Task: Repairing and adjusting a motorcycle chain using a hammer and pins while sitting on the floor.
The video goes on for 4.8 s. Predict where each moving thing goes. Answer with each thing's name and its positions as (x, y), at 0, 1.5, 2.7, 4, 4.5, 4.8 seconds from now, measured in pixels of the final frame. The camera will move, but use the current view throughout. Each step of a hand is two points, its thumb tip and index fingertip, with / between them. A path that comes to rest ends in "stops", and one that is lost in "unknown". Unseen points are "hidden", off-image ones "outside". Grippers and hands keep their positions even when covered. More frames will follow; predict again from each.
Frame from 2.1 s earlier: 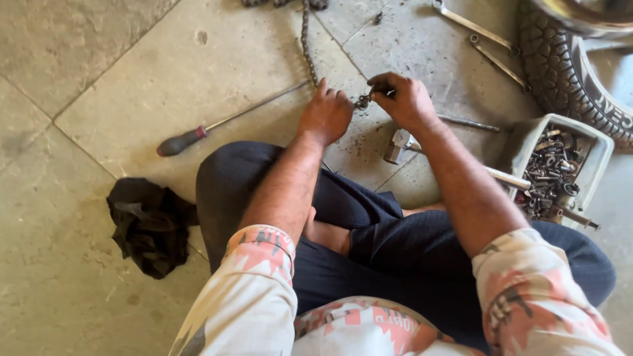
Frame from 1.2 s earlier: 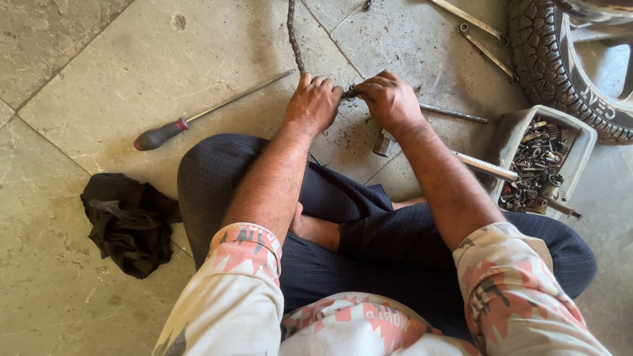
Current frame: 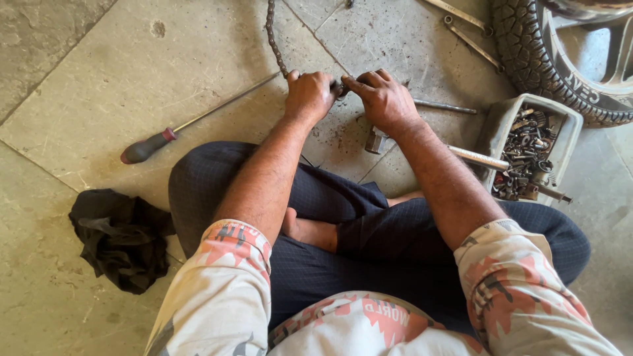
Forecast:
steel hammer with pale handle: (420, 144) (407, 141) (382, 95) (382, 77) (397, 116) (398, 166)
long motorcycle chain: (271, 38) (270, 34) (265, 36) (265, 44) (264, 53) (269, 15)
short dark chain piece: hidden (342, 90) (334, 89) (336, 95) (333, 106) (332, 108)
left hand: (340, 87)/(335, 88) (348, 96)/(341, 91) (343, 97)/(336, 91) (343, 100)/(336, 94) (343, 112)/(335, 106) (342, 113)/(331, 104)
right hand: (366, 91)/(342, 79) (410, 158)/(417, 151) (388, 119)/(393, 85) (391, 108)/(395, 72) (402, 143)/(406, 114) (396, 179)/(397, 168)

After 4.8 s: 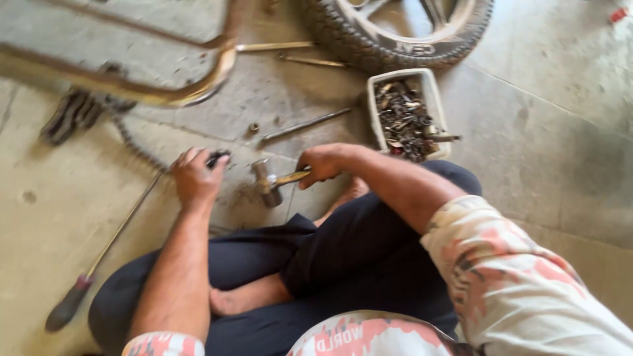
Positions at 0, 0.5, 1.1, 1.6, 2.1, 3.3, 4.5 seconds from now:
steel hammer with pale handle: (294, 177) (290, 182) (307, 140) stops
short dark chain piece: (216, 158) (229, 173) (239, 175) (171, 153) (170, 163) (167, 166) (166, 167)
left hand: (227, 158)/(213, 155) (239, 175)/(234, 169) (246, 183)/(248, 174) (183, 163)/(179, 146) (183, 164)/(177, 155) stops
right hand: (301, 187)/(300, 176) (291, 192)/(291, 179) (265, 170)/(266, 165) (434, 104)/(435, 106) (410, 120)/(408, 115) (386, 100)/(390, 95) (378, 110)/(374, 103)

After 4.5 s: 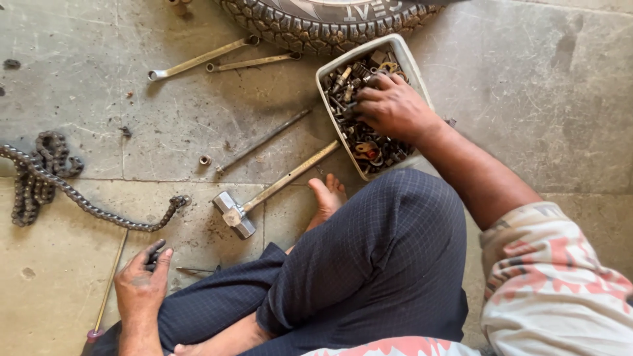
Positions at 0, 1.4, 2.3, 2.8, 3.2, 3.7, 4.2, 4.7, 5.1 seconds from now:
white spark plug: (384, 102) (384, 102) (384, 102) (377, 91) hidden hidden hidden hidden (388, 74)
red plastic piece: (372, 154) (372, 154) (372, 154) (372, 154) (372, 154) (374, 108) (376, 105) (378, 101) (380, 98)
rusty metal bracket: hidden hidden hidden hidden hidden hidden (371, 63) (380, 49) (380, 49)
right hand: (361, 121)/(354, 112) (376, 139)/(385, 129) (379, 100)/(376, 91) (389, 92)/(393, 81) (369, 129)/(369, 114) (376, 97)/(379, 73) (360, 121)/(362, 107) (375, 100)/(373, 93) (362, 158)/(362, 139)

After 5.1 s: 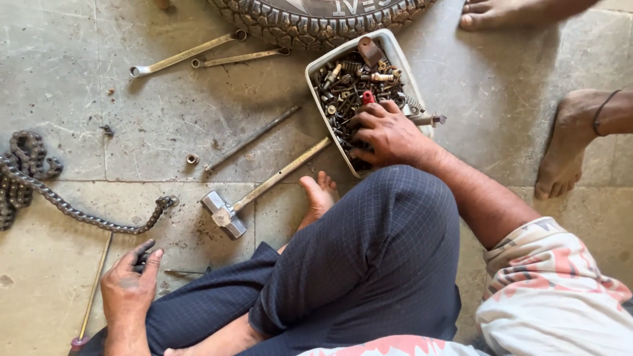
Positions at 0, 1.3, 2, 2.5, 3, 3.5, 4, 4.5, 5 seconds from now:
long motorcycle chain: (53, 197) (72, 226) (50, 225) (54, 229) (54, 229) (52, 226) (82, 220) (63, 201) (62, 195)
left hand: (159, 251)/(149, 243) (160, 235)/(146, 232) (166, 215)/(167, 212) (159, 206)/(169, 216) (159, 204)/(169, 215) (179, 214)/(178, 210) (184, 211)/(175, 202) (178, 213)/(169, 202) (176, 213)/(167, 203)
right hand: (356, 160)/(355, 141) (383, 77)/(386, 72) (176, 204)/(174, 193) (178, 200)/(176, 191) (177, 204)/(175, 199) (175, 193)/(178, 179) (396, 104)/(397, 89) (396, 95)/(397, 80) (364, 129)/(349, 100)

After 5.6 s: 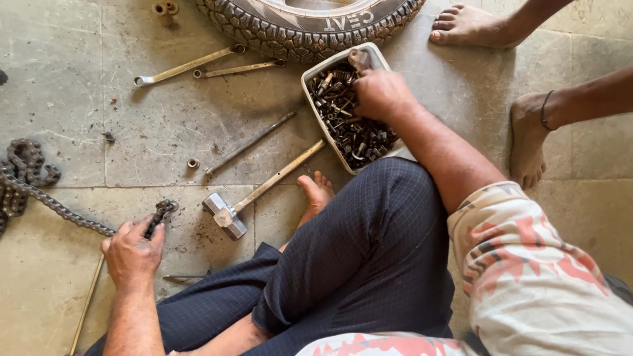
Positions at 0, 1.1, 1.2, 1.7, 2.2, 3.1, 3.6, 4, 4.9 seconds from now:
long motorcycle chain: (51, 203) (42, 209) (40, 210) (44, 209) (61, 222) (62, 216) (72, 217) (74, 218) (55, 224)
left hand: (162, 227)/(150, 217) (159, 229)/(148, 221) (158, 229)/(148, 220) (160, 227)/(150, 217) (157, 225)/(148, 217) (141, 212)/(152, 221) (145, 210)/(152, 218) (143, 211)/(152, 218) (149, 220)/(159, 221)
right hand: (358, 115)/(366, 99) (348, 96)/(337, 100) (347, 94)/(351, 102) (335, 106)/(344, 100) (331, 84)/(328, 84) (159, 194)/(162, 188) (161, 200)/(167, 190) (160, 198)/(164, 187) (161, 211)/(160, 197)

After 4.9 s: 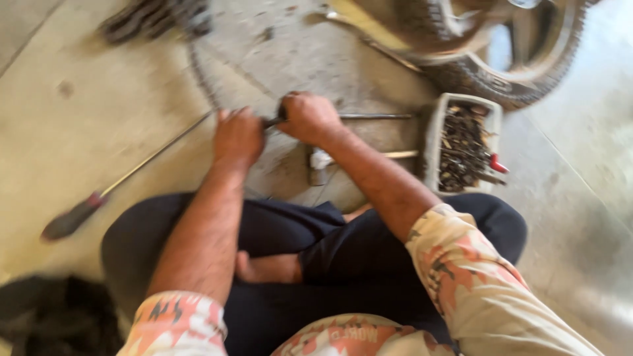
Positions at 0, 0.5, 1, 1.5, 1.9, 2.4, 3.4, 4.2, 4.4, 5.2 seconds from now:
long motorcycle chain: (198, 69) (194, 64) (201, 74) (200, 74) (198, 79) (187, 56) (188, 74) (195, 65) stops
small dark metal pin: hidden hidden hidden hidden hidden (459, 138) (386, 137) (283, 107) stops
left hand: (258, 124)/(261, 131) (264, 137)/(260, 126) (262, 135)/(259, 122) (261, 134)/(258, 121) (261, 135)/(259, 123) (260, 135)/(256, 121) (255, 137)/(257, 135) (251, 110)/(252, 125) stops
right hand: (281, 126)/(287, 114) (463, 111)/(471, 104) (486, 146)/(487, 140) (473, 149)/(467, 142) (462, 150)/(466, 139) (460, 144)/(463, 134) (395, 131)/(390, 124) (284, 112)/(282, 108) (283, 115)/(279, 110) (336, 154)/(329, 124)

